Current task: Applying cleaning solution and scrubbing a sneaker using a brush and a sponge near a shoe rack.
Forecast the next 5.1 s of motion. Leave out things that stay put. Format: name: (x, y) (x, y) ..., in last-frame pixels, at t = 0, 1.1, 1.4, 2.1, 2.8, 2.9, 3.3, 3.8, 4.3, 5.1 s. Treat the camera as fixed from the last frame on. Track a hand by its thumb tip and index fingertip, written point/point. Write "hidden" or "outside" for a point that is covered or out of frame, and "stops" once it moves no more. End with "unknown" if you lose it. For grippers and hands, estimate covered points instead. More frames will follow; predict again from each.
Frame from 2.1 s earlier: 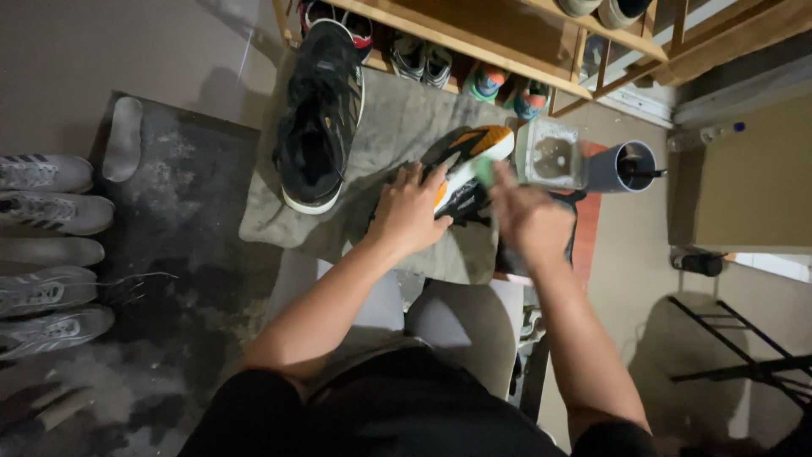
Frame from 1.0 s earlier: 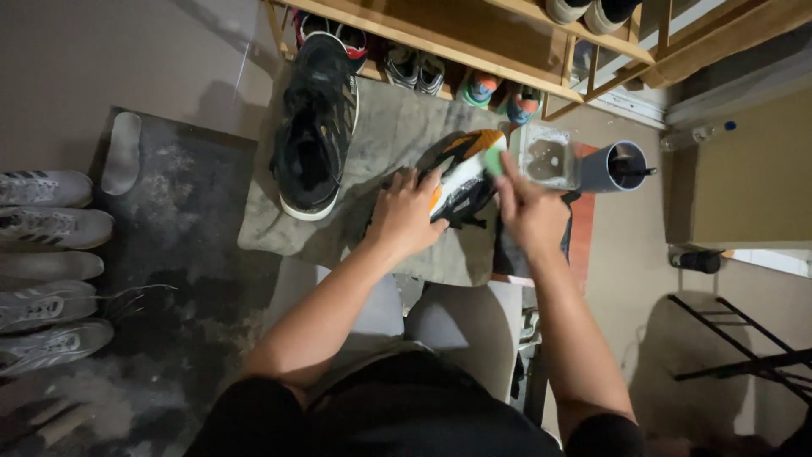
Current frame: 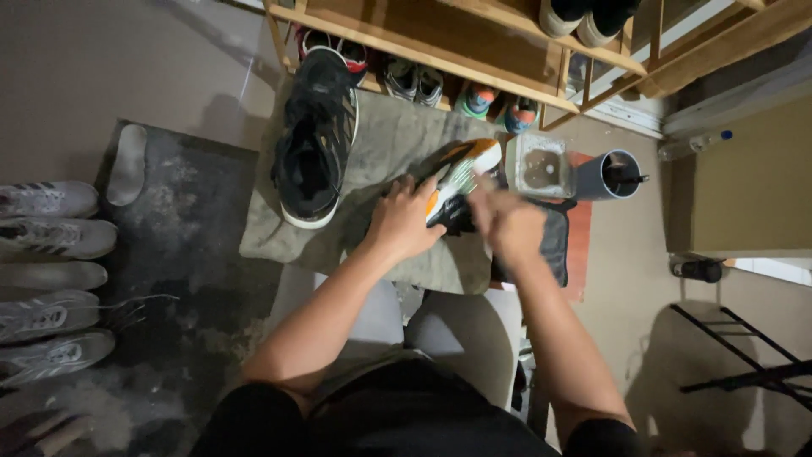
green scrub brush: (466, 179) (500, 165) (502, 173) (444, 198) (459, 190) (483, 177) (464, 187) (445, 196) (495, 169) (437, 181)
left hand: (442, 231)/(432, 179) (445, 225)/(432, 177) (440, 224)/(429, 175) (435, 211)/(422, 163) (430, 216)/(422, 162) (432, 219)/(422, 161) (433, 219)/(424, 163) (435, 222)/(423, 167) (419, 225)/(405, 181) (419, 227)/(390, 200)
right hand: (473, 200)/(479, 196) (505, 186)/(509, 162) (506, 194)/(509, 172) (448, 221)/(448, 193) (463, 211)/(466, 185) (482, 201)/(490, 171) (463, 209)/(469, 181) (447, 216)/(449, 190) (489, 189)/(501, 164) (448, 198)/(450, 170)

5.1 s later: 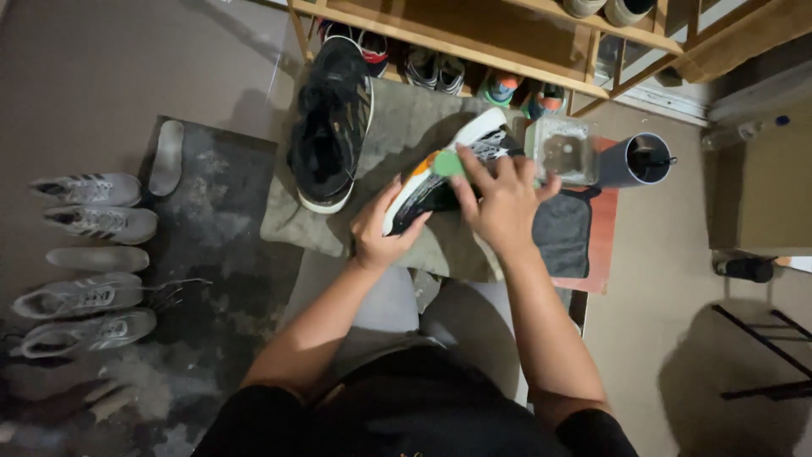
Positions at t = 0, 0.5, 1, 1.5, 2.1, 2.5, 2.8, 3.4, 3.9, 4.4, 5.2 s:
green scrub brush: (449, 165) (406, 209) (417, 192) (439, 167) (436, 168) (414, 191) (416, 184) (423, 178) (418, 188) (395, 217) (421, 180)
left hand: (430, 211)/(400, 184) (421, 216)/(397, 188) (421, 211)/(393, 184) (423, 211)/(394, 187) (421, 210)/(392, 186) (421, 214)/(373, 176) (420, 213)/(371, 176) (420, 216)/(377, 177) (420, 215)/(378, 178) (419, 234)/(386, 189) (420, 217)/(380, 184)
right hand: (460, 183)/(462, 154) (409, 218)/(412, 197) (420, 204)/(421, 183) (444, 181)/(450, 158) (442, 185)/(445, 160) (419, 207)/(425, 187) (427, 200)/(432, 177) (430, 194)/(435, 170) (422, 199)/(430, 178) (399, 229)/(406, 211) (428, 193)/(434, 172)

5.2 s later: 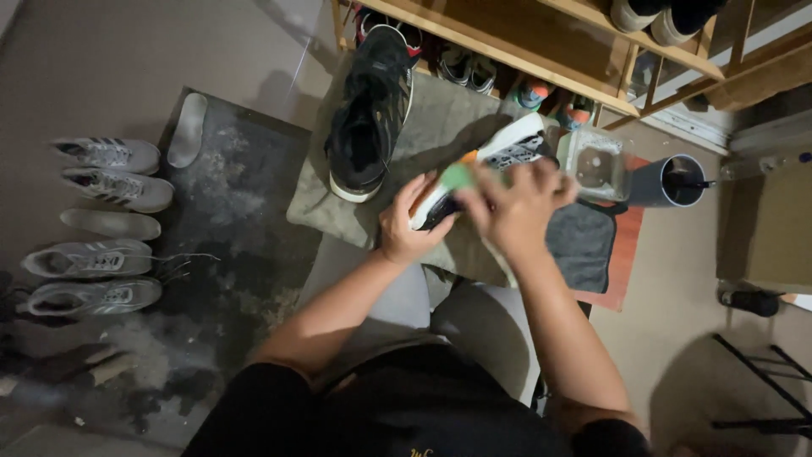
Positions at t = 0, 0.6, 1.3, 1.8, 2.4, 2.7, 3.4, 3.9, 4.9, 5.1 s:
green scrub brush: (459, 178) (436, 205) (461, 183) (489, 160) (488, 154) (491, 150) (493, 153) (541, 117) (529, 122) (530, 120)
left hand: (454, 214)/(419, 177) (454, 217)/(420, 174) (457, 212)/(422, 173) (460, 211)/(435, 183) stops
right hand: (465, 191)/(474, 170) (447, 217)/(450, 200) (469, 198)/(477, 175) (491, 178)/(502, 158) (494, 172)/(496, 163) (499, 170)/(498, 156) (494, 168)/(493, 148) (544, 137)/(548, 114) (532, 140)/(536, 118) (530, 141)/(536, 130)

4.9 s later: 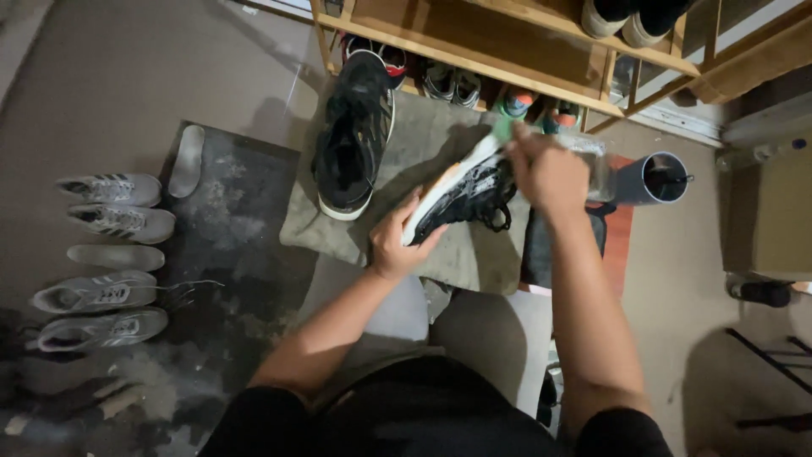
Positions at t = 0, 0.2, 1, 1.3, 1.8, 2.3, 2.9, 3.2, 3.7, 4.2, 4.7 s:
black sneaker with white and orange sole: (466, 188) (466, 187) (472, 186) (468, 169) (482, 181) (491, 187) (496, 190) stops
green scrub brush: (505, 132) (507, 130) (457, 199) (529, 191) (561, 216) (463, 241) (469, 226) (479, 217) (476, 222) (472, 228) (482, 235)
left hand: (447, 223)/(417, 198) (448, 223)/(419, 198) (446, 226)/(419, 202) (428, 197)/(397, 172) (434, 196)/(417, 183) (455, 252)/(441, 189) stops
right hand: (509, 149)/(511, 127) (508, 149)/(513, 139) (460, 220)/(463, 201) (531, 211)/(539, 183) (539, 227)/(561, 207) (470, 262)/(472, 237) (472, 246)/(475, 221) (483, 238)/(486, 214) (482, 241)/(484, 219) (472, 249)/(475, 225) (488, 256)/(487, 233)

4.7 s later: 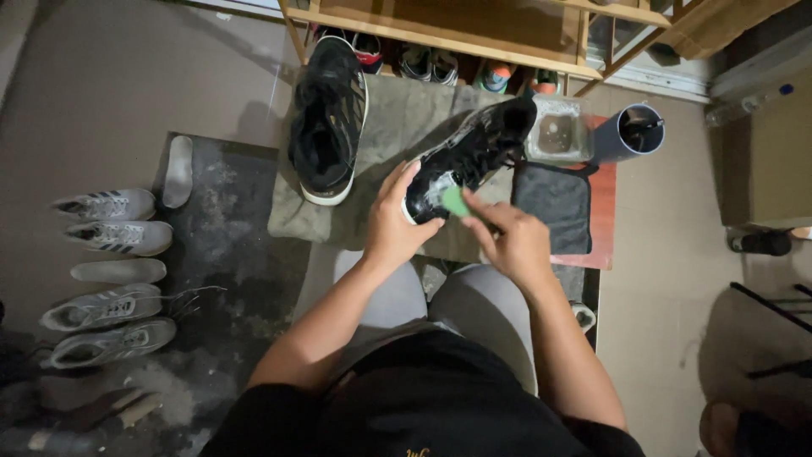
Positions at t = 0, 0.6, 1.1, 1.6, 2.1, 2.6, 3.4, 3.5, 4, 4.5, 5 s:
black sneaker with white and orange sole: (471, 155) (468, 155) (472, 153) (467, 157) (464, 155) (454, 156) (452, 164) (448, 166) stops
green scrub brush: (457, 203) (468, 183) (474, 169) (521, 137) (465, 163) (515, 153) (509, 164) (511, 168) (500, 158) (473, 120) (477, 148)
left hand: (439, 222)/(417, 162) (442, 221)/(414, 161) (446, 221)/(417, 160) (441, 222)/(415, 162) (434, 213)/(410, 156) (420, 218)/(398, 162) (462, 151)/(480, 136) (458, 150)/(471, 130) (451, 145)/(477, 117) (453, 146)/(469, 118) (457, 174)/(461, 135)
right hand: (464, 222)/(461, 200) (475, 203)/(476, 180) (482, 188)/(484, 167) (525, 158)/(533, 134) (476, 187)/(476, 162) (482, 166)/(513, 123) (489, 168)/(494, 167) (491, 170)/(500, 177) (482, 160)/(508, 163) (462, 158)/(483, 126) (460, 155)/(479, 142)

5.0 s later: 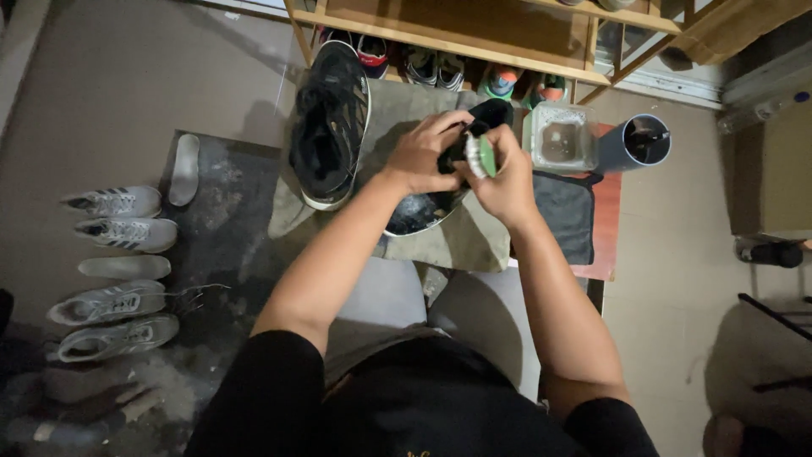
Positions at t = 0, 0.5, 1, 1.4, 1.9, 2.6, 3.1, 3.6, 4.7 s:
black sneaker with white and orange sole: (448, 171) (446, 172) (448, 167) (443, 166) (453, 178) (459, 174) (437, 161) (431, 160) (428, 158)
green scrub brush: (481, 156) (488, 116) (496, 140) (474, 179) (473, 258) (514, 216) (467, 210) (476, 186) (462, 178)
left hand: (460, 181)/(465, 142) (468, 176)/(462, 139) (462, 177)/(458, 139) (449, 188)/(432, 163) (430, 258)/(430, 232) (435, 245)/(433, 233) (422, 212)/(417, 219) (422, 205)/(418, 217) (424, 192)/(419, 203)
right hand: (463, 163)/(483, 150) (460, 143)/(491, 114) (490, 154)/(503, 134) (458, 197)/(470, 153) (478, 221)/(475, 226) (525, 248)/(525, 189) (475, 224)/(483, 196) (486, 199)/(488, 175) (469, 195)/(468, 162)

